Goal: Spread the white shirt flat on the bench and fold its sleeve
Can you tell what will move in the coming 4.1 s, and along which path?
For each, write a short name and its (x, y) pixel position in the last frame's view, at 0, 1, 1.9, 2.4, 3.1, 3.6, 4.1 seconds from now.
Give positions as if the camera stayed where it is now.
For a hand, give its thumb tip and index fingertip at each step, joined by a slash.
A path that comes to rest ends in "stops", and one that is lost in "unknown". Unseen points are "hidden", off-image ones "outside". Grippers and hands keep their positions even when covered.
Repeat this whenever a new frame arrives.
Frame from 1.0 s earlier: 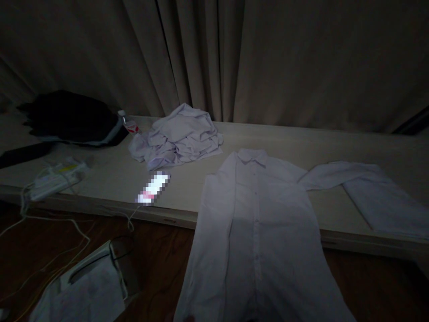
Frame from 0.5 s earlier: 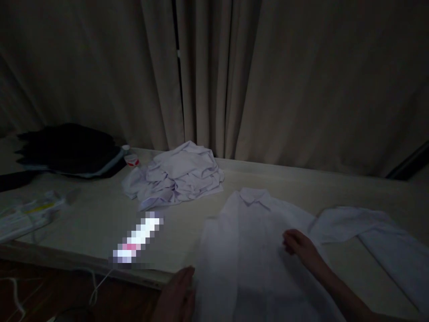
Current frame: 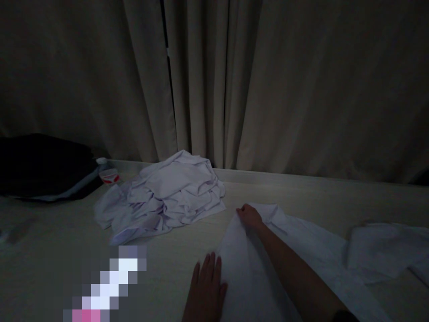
white button-up shirt: (285, 273) (283, 285) outside outside outside outside outside
left hand: (221, 283)/(222, 260) (224, 298)/(217, 264) unknown
right hand: (238, 210)/(240, 214) (238, 209)/(236, 204) (265, 309)/(256, 273) unknown

